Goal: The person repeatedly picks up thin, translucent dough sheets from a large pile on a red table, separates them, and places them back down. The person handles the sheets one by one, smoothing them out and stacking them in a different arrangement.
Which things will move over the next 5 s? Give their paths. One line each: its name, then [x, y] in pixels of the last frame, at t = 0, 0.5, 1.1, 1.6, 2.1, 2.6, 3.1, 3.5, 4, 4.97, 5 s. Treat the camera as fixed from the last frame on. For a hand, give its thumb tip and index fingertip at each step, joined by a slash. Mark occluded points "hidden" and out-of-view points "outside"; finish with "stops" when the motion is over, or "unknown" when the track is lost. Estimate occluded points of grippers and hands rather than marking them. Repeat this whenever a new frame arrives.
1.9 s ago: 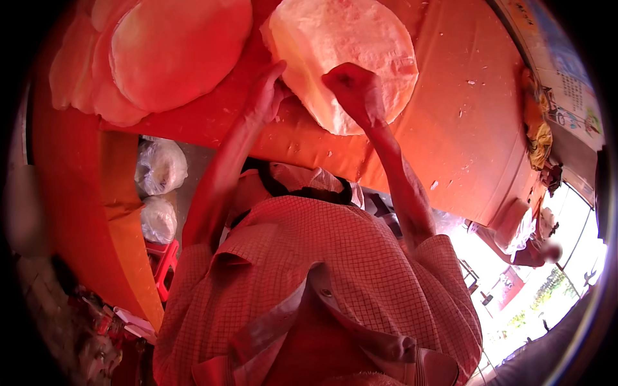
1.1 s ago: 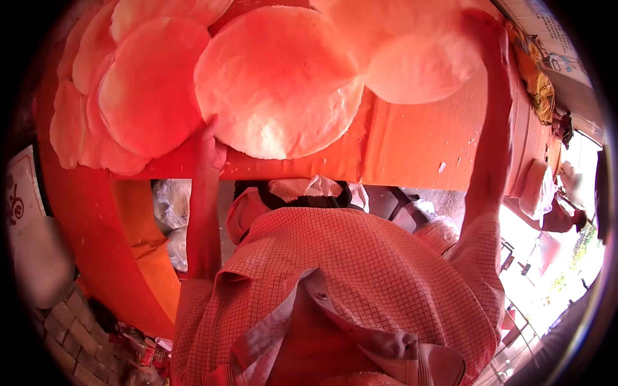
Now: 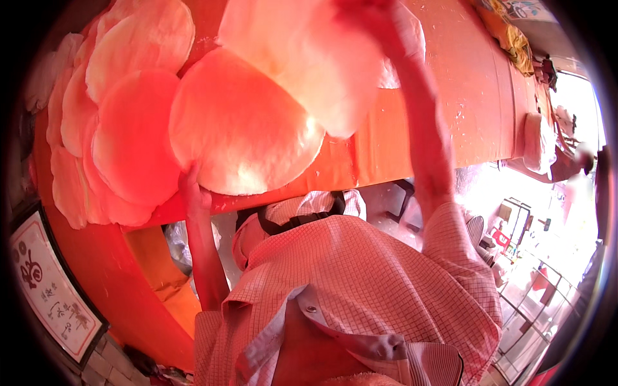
thin round dough sheet: [309, 53] [366, 31] [367, 51] [367, 51] [367, 51] [367, 51] [367, 51] [367, 51] hidden hidden hidden
thin round dough sheet: [243, 125] [253, 112] [247, 119] [248, 91] [394, 3] [378, 32] [378, 32] [378, 32] [378, 32] hidden hidden
thin round dough sheet: hidden hidden hidden hidden [255, 116] [254, 107] [251, 111] [233, 109] [362, 84] [375, 111] [375, 111]
stack of thin dough sheets: [245, 124] [252, 113] [242, 126] [253, 137] [256, 116] [253, 110] [238, 122] [255, 120] [236, 131] [331, 54] [328, 56]
left hand: [195, 161]/[193, 151] [191, 160]/[200, 144] [204, 147]/[200, 134] [200, 158]/[198, 149] [195, 161]/[202, 149] [208, 151]/[215, 143] [208, 148]/[214, 143] [188, 162]/[190, 150] [171, 166]/[173, 153] [302, 150]/[300, 138] [295, 157]/[292, 145]
right hand: [348, 5]/[345, 5] [367, 49]/[374, 40] [233, 144]/[240, 136] [260, 84]/[261, 87] [451, 22]/[445, 20] [236, 160]/[233, 136] [223, 151]/[228, 150] [216, 119]/[216, 122] [401, 87]/[418, 79] [370, 75]/[384, 66] [367, 77]/[387, 66]

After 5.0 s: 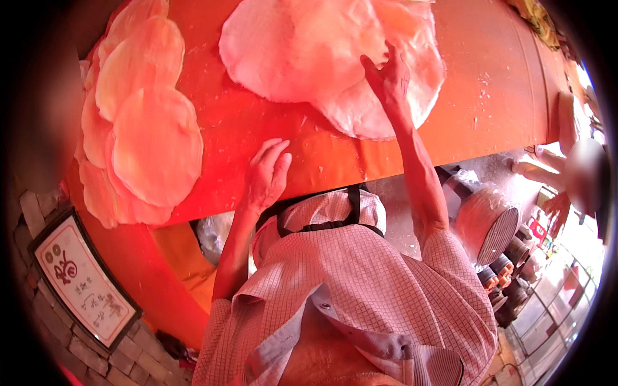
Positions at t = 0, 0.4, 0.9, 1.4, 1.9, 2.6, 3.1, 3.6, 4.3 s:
stack of thin dough sheets: [297, 46] [229, 81] [206, 107] stops
stack of thin dough sheets: [157, 147] [157, 147] [147, 161] [141, 168] [176, 169] [149, 189] [142, 197] [201, 148] [194, 152]
thin round dough sheet: hidden hidden hidden hidden hidden [199, 146] [195, 148] [212, 126] [343, 114]
left hand: [288, 155]/[286, 142] [233, 190]/[235, 181] [194, 206]/[211, 205] [194, 200]/[213, 198] [165, 183]/[177, 164] [165, 181]/[173, 161] [172, 183]/[178, 170] [179, 181]/[177, 165] [156, 187]/[162, 172]
right hand: [364, 58]/[387, 43] [273, 94]/[281, 72] [185, 134]/[200, 127] [174, 137]/[183, 126] [261, 122]/[271, 107] [196, 188]/[198, 182] [175, 196]/[184, 172] [191, 159]/[196, 158] [252, 154]/[258, 133]

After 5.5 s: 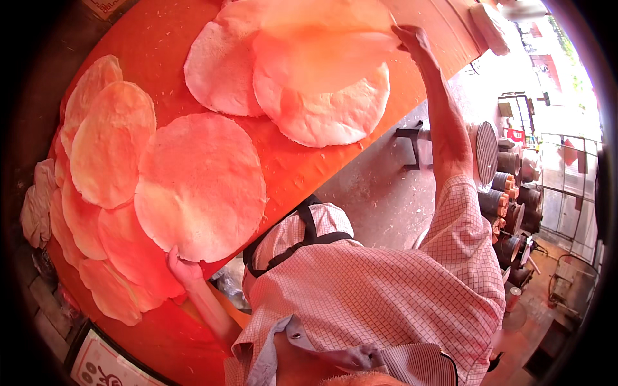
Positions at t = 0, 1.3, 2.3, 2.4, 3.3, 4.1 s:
stack of thin dough sheets: [200, 187] [330, 7] [278, 25] stops
thin round dough sheet: [323, 43] [319, 64] stops
stack of thin dough sheets: [112, 145] [112, 145] [124, 160] [119, 168] [177, 178] [176, 177]
left hand: [173, 247]/[172, 238] [194, 217]/[193, 210] [198, 262]/[197, 254] [194, 263]/[194, 255] [163, 225]/[170, 206] [168, 202]/[166, 194]
right hand: [388, 25]/[390, 28] [359, 29]/[382, 20] [146, 118]/[160, 118] [135, 134]/[148, 126] [254, 149]/[258, 137] [184, 200]/[183, 191]

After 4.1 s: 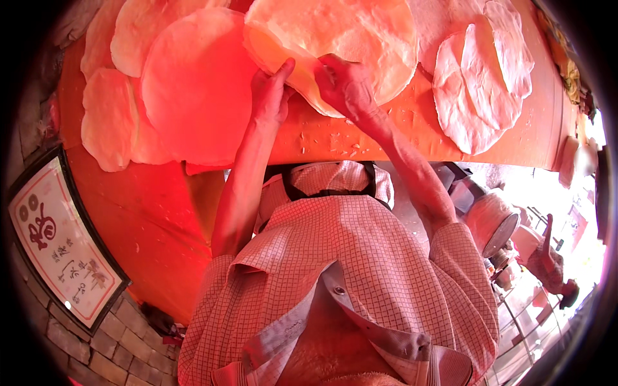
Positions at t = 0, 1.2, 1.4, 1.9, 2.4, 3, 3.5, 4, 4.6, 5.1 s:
stack of thin dough sheets: [330, 46] [313, 62] [305, 68] [303, 62] [288, 81] [307, 66] [391, 36] outside hidden hidden
thin round dough sheet: [336, 41] [448, 40] [448, 40] [448, 40] [448, 40] hidden hidden hidden hidden hidden
thin round dough sheet: hidden [310, 53] [309, 56] [301, 53] [472, 45] [446, 38] stops
thin round dough sheet: hidden hidden hidden hidden [285, 81] outside outside stops
left hand: [291, 61]/[288, 52] [265, 85]/[276, 74] [262, 86]/[272, 78] [233, 102]/[237, 92] [220, 127]/[225, 114] [259, 104]/[254, 89] [385, 88]/[376, 69] [326, 72]/[317, 64] [338, 113]/[330, 101] [257, 172]/[261, 168]
right hand: [316, 72]/[320, 63] [292, 100]/[293, 81] [290, 94]/[289, 81] [279, 86]/[281, 84] [548, 44]/[539, 33] [522, 7]/[515, 1] [383, 32]/[375, 30] [528, 7]/[522, 4] [389, 44]/[382, 40] [277, 70]/[284, 70]

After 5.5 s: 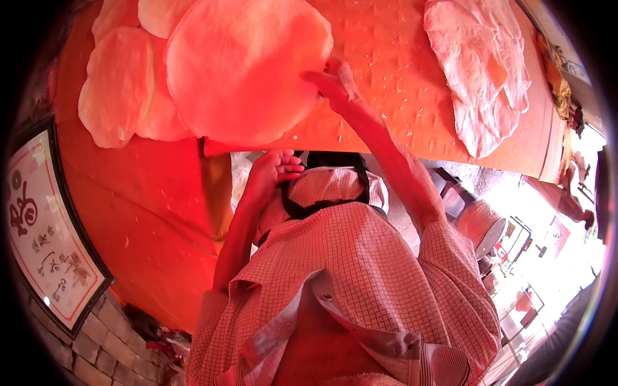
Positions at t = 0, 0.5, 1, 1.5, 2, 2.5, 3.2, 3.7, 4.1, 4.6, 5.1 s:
stack of thin dough sheets: [249, 66] [330, 80] [338, 78] [337, 69] [303, 80] [393, 73] [488, 102] [504, 102] [504, 109] stops
thin round dough sheet: hidden hidden [334, 68] [327, 59] [430, 66] [446, 85] stops
stack of thin dough sheets: [164, 14] [164, 14] [164, 14] [164, 14] [164, 14] [164, 14] [164, 14] [164, 14] outside outside [307, 28]
left hand: [274, 149]/[290, 153] [248, 114]/[271, 93] [279, 97]/[303, 80] [270, 104]/[276, 88] [235, 113]/[234, 97] [316, 69]/[337, 60] [330, 78]/[330, 77] [302, 105]/[304, 102] [249, 120]/[259, 113] [227, 95]/[251, 90] [244, 72]/[259, 59]
right hand: [302, 70]/[306, 65] [408, 85]/[412, 70] [342, 124]/[339, 107] [312, 111]/[320, 107] [501, 114]/[493, 117] [378, 95]/[384, 89] [497, 147]/[499, 160] [483, 100]/[491, 99] outside outside [380, 70]/[375, 76]

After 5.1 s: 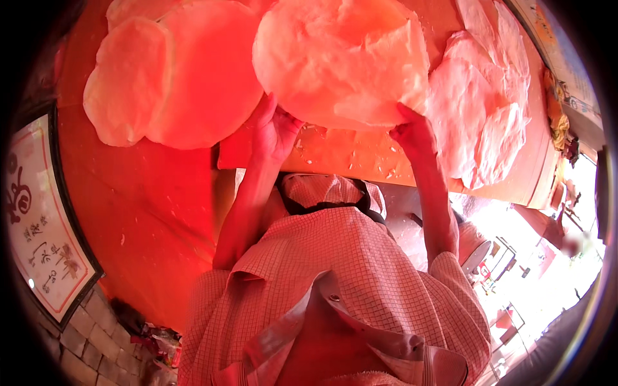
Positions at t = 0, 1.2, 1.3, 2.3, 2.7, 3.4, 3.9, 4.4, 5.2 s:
stack of thin dough sheets: [340, 60] [364, 61] [364, 62] [330, 68] [389, 54] [492, 78] [494, 73] stops
thin round dough sheet: hidden [355, 50] [355, 51] [454, 53] [449, 46] stops
stack of thin dough sheets: outside outside outside outside outside outside outside outside [365, 52]
left hand: [270, 93]/[285, 79] [320, 75]/[326, 62] [319, 75]/[325, 62] [253, 96]/[259, 86] [308, 55]/[326, 52] [293, 82]/[296, 80] [297, 84]/[300, 84] [301, 86]/[304, 86] [287, 63]/[301, 49]
right hand: [397, 105]/[391, 110] [338, 86]/[344, 70] [338, 85]/[343, 70] [519, 72]/[523, 72] [356, 71]/[356, 65] [482, 104]/[502, 108] [426, 6]/[418, 2] outside [381, 136]/[385, 137]

